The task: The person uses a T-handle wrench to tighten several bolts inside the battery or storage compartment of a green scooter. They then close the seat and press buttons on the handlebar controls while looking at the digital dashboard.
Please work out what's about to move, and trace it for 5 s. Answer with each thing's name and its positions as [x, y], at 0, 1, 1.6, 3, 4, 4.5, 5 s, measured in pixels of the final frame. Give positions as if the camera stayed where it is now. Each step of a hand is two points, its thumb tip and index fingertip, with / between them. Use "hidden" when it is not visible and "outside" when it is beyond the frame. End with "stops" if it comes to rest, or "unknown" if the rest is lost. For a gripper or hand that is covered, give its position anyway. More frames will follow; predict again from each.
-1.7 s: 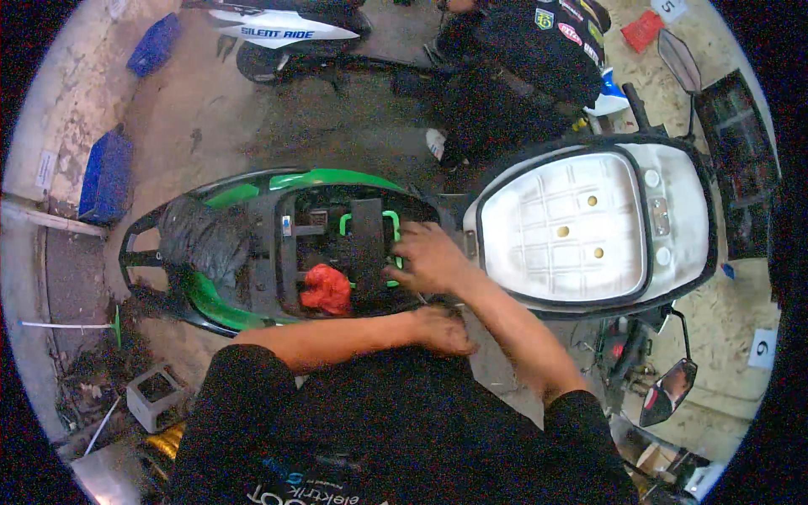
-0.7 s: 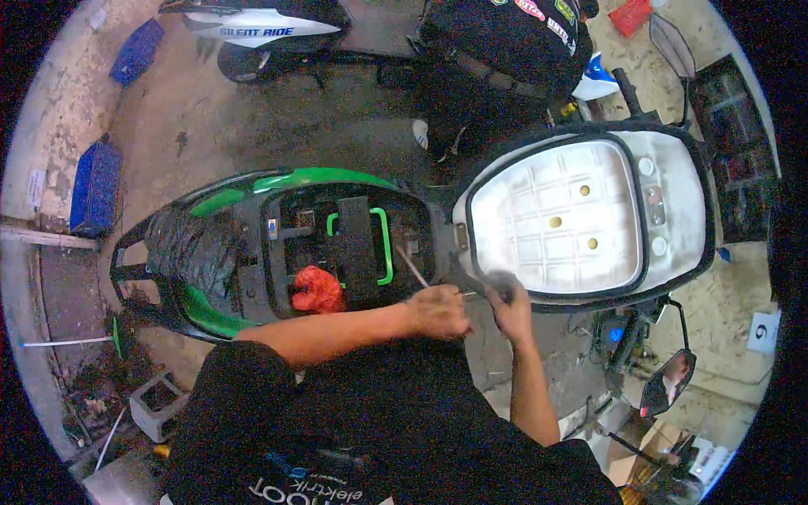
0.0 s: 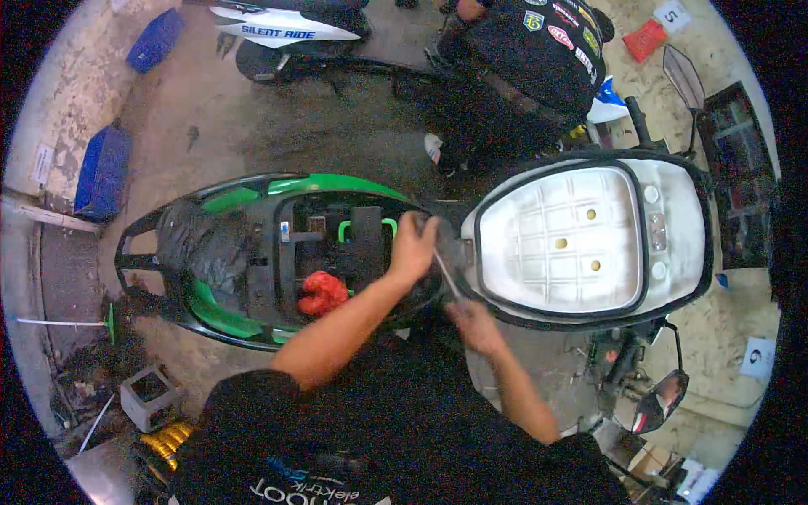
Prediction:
T-handle wrench: [446, 275] [450, 293] [474, 296] [491, 290] [497, 292] [484, 276] [478, 274]
left hand: [444, 227]/[428, 222] [433, 231]/[429, 208] [474, 303]/[475, 292] [472, 292]/[472, 280] [474, 293]/[474, 285] [472, 282]/[474, 273] [430, 265]/[420, 238]
right hand: [447, 306]/[447, 307] [470, 312]/[480, 294] [493, 311]/[471, 285] [499, 296]/[504, 279] [495, 291]/[504, 289] [486, 268]/[494, 280] [485, 263]/[495, 259]

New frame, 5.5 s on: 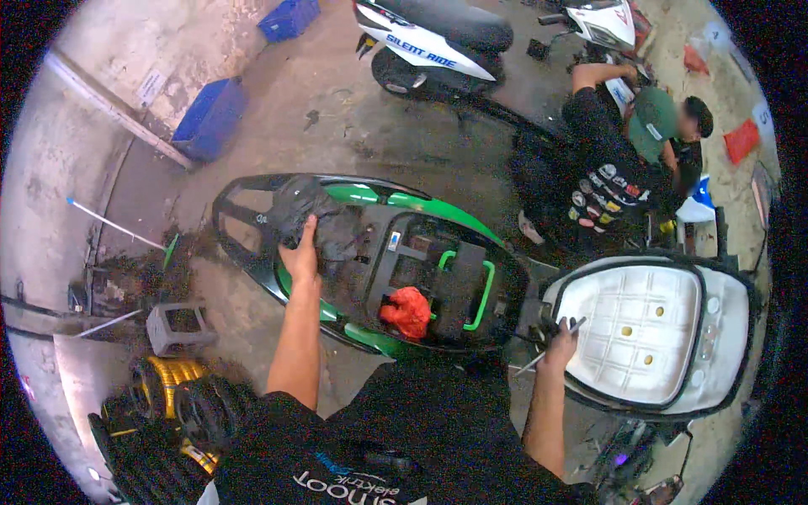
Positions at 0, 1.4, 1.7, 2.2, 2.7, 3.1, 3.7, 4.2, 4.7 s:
T-handle wrench: [538, 345] [536, 346] [592, 379] [567, 421] [559, 422] [551, 409] [389, 384] [309, 389] [322, 356]
black plastic bag: [321, 225] [363, 231] [510, 294] [512, 290] [505, 296] [507, 302] [507, 302] hidden hidden
hinged scooter seat with white underside: [646, 335] [646, 335] [646, 335] [646, 335] [646, 335] [646, 335] [647, 330] [614, 304] [409, 279]
left hand: [312, 219]/[291, 226] [370, 241]/[327, 227] [511, 313]/[481, 267] [522, 314]/[524, 272] [499, 322]/[523, 278] [518, 417]/[520, 401] [377, 407]/[369, 401] [319, 410]/[316, 411] [321, 373]/[318, 379]
right hand: [562, 319]/[569, 313] [544, 357]/[547, 345] [601, 388]/[601, 390] [582, 431]/[580, 438] [578, 433]/[581, 440] [560, 418]/[569, 410] [628, 386]/[646, 385] [570, 379]/[642, 394] [382, 338]/[377, 308]

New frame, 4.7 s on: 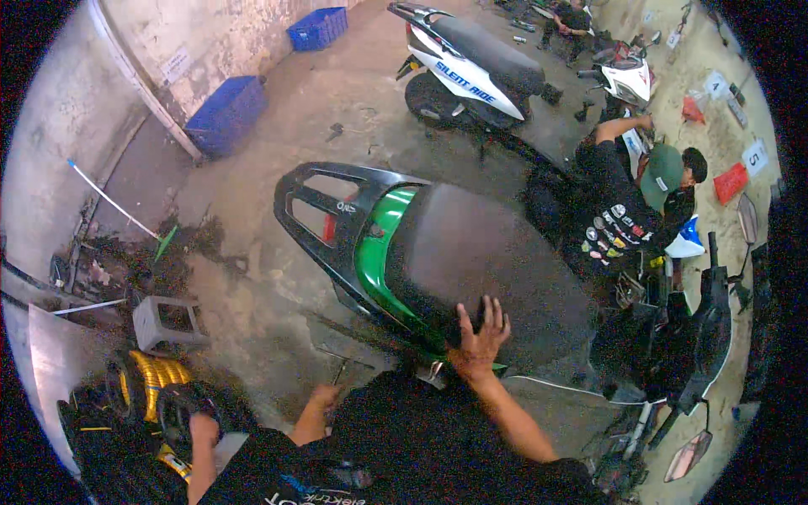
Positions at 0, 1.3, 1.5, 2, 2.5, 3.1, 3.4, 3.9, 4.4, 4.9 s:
T-handle wrench: [342, 369] [340, 402] [348, 389] [381, 376] [536, 447] outside hidden hidden hidden hidden
hinged scooter seat with white underside: [495, 278] [497, 279] [501, 293] [511, 282] stops
left hand: [340, 386]/[335, 393] [351, 408]/[344, 411] [352, 398]/[345, 401] [379, 390]/[367, 387] [530, 447]/[529, 436] [650, 367]/[647, 359] [634, 370]/[634, 360] [635, 370]/[637, 362] [628, 374]/[631, 362] [552, 390]/[548, 373]
right hand: [453, 338]/[465, 304] [381, 251]/[387, 225] [400, 291]/[406, 255] [509, 403]/[516, 399] [548, 461]/[543, 457] outside [517, 493]/[508, 497] [529, 479]/[521, 484] [530, 480]/[522, 485] [509, 491]/[501, 494]

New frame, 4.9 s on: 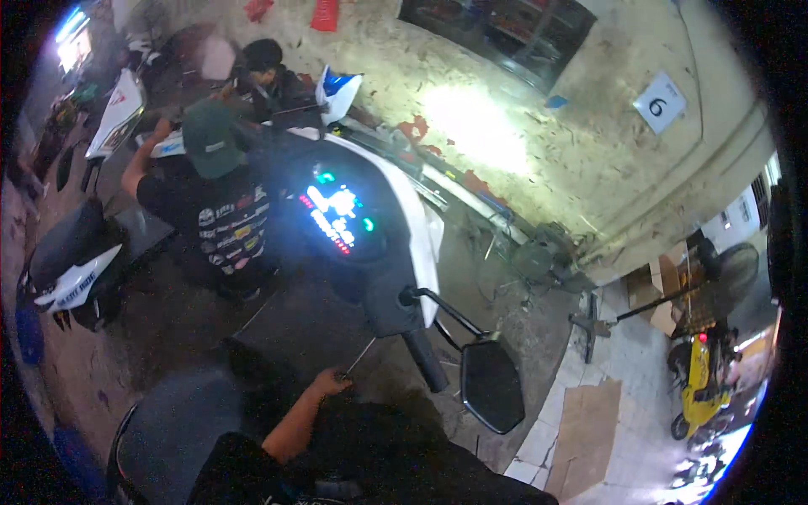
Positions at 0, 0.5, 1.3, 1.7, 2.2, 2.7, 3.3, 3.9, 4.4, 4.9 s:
T-handle wrench: hidden [498, 416] [521, 300] [544, 244] [493, 179] [418, 151] [379, 169] [354, 195] hidden hidden
left hand: [352, 382]/[337, 370] [332, 318]/[312, 307] [415, 384]/[400, 386] [439, 308]/[427, 310] [454, 248]/[447, 257] [450, 234]/[446, 247] [495, 216]/[495, 226] [492, 187]/[493, 196] [480, 203]/[480, 213] [524, 244]/[523, 245]
right hand: [466, 433]/[467, 438] [495, 422]/[498, 421] [533, 303]/[536, 304] [544, 251]/[550, 253] [493, 184]/[499, 185] [422, 147]/[420, 143] [378, 169]/[382, 169] [364, 181]/[365, 183] [368, 150]/[369, 149] [419, 199]/[416, 201]

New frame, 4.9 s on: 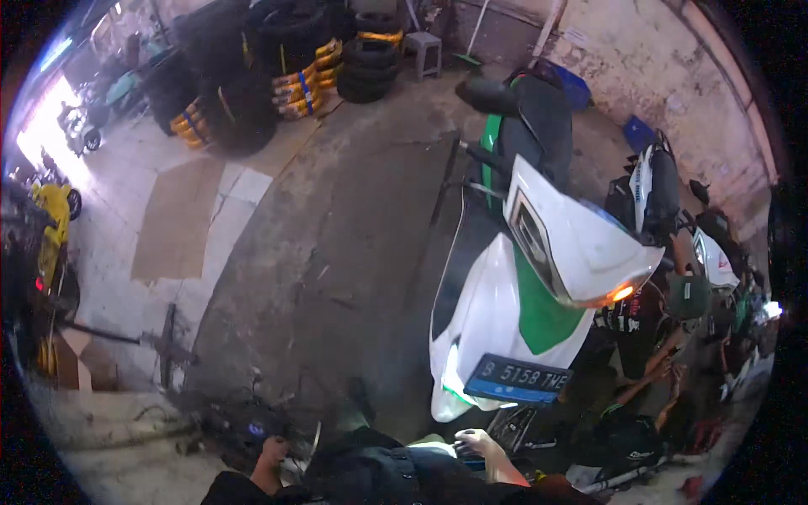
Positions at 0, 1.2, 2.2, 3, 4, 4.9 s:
left hand: [290, 443]/[288, 444] [301, 169]/[297, 171] [425, 69]/[419, 70] [593, 104]/[596, 108] [610, 218]/[608, 223] [600, 226]/[601, 235]
right hand: [458, 435]/[457, 435] [406, 252]/[408, 261] [531, 105]/[546, 113] [529, 95]/[532, 96] [519, 108]/[509, 102] [453, 187]/[429, 200]

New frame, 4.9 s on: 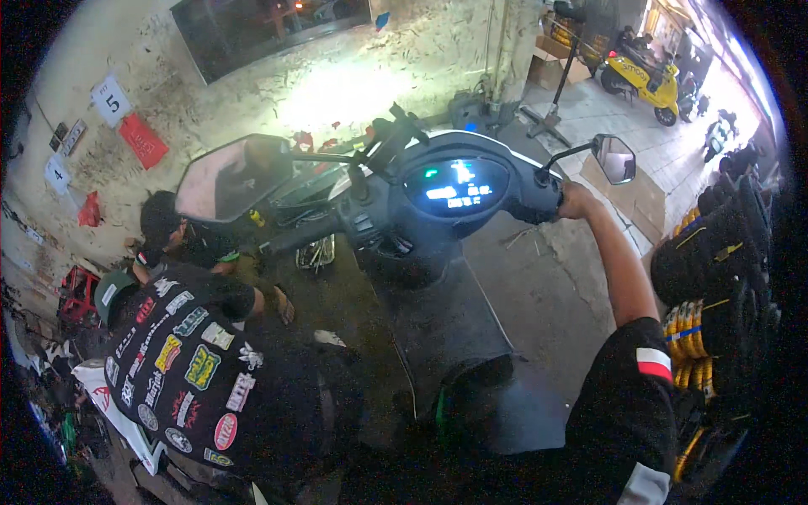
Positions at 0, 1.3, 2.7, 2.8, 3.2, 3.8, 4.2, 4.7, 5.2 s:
left hand: [323, 465]/[313, 459] [324, 327]/[289, 270] [358, 327]/[304, 264] [357, 327]/[303, 265] [358, 321]/[307, 261] [347, 307]/[300, 247] [348, 292]/[304, 233] [346, 269]/[306, 214] [337, 261]/[298, 208]
right hand: [554, 221]/[554, 196] [547, 218]/[548, 197] [558, 251]/[565, 228] [557, 253]/[563, 228] [557, 252]/[564, 228] [554, 250]/[560, 225] [551, 239]/[559, 217] [542, 224]/[549, 199] [534, 217]/[542, 195]

